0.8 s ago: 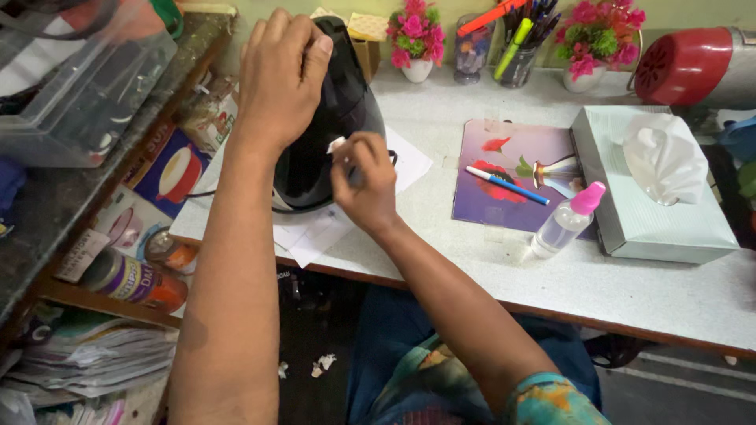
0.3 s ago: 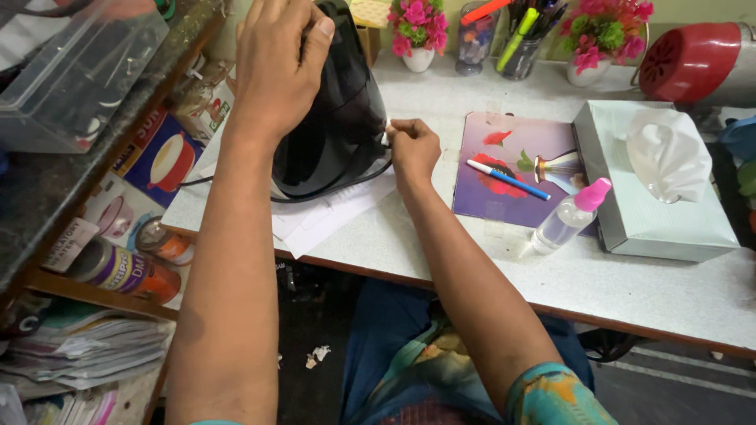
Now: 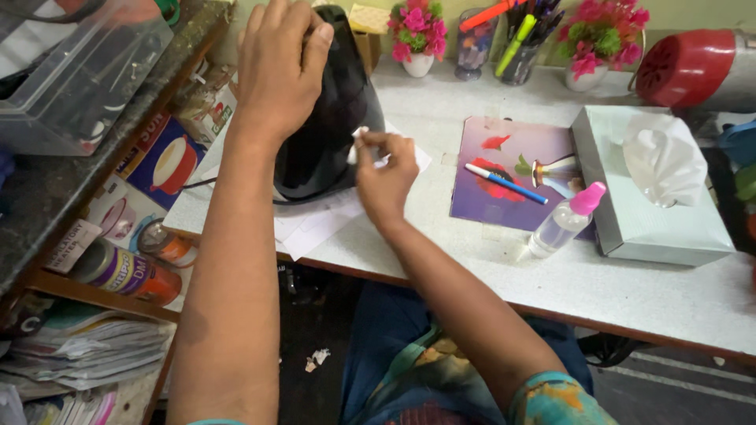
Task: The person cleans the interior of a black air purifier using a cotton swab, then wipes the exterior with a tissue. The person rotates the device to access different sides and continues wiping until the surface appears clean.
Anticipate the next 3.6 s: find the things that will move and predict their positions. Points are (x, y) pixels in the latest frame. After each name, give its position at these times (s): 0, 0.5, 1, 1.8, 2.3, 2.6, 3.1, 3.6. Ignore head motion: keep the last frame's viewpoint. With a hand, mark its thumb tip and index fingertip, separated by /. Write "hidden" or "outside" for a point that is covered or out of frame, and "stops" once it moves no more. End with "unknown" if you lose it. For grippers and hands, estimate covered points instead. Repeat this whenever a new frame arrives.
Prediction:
black appliance with power cord: (326, 109) (324, 111) (313, 112) (313, 112) (313, 112) (313, 112) (292, 117) (289, 120)
small crumpled white tissue: (357, 143) (331, 191) (381, 211) (407, 229) (409, 227) (395, 182) (329, 71) (323, 58)
left hand: (325, 30)/(316, 32) (314, 50)/(316, 30) (373, 225)/(370, 226) (379, 237)/(379, 242) (393, 244)/(385, 221) (320, 175)/(310, 164) (253, 26)/(287, 33) (264, 32)/(296, 37)
right hand: (357, 139)/(361, 139) (338, 187)/(336, 176) (392, 206)/(393, 192) (452, 213)/(451, 217) (425, 207)/(417, 212) (407, 181)/(406, 170) (286, 167)/(324, 81) (295, 162)/(313, 72)

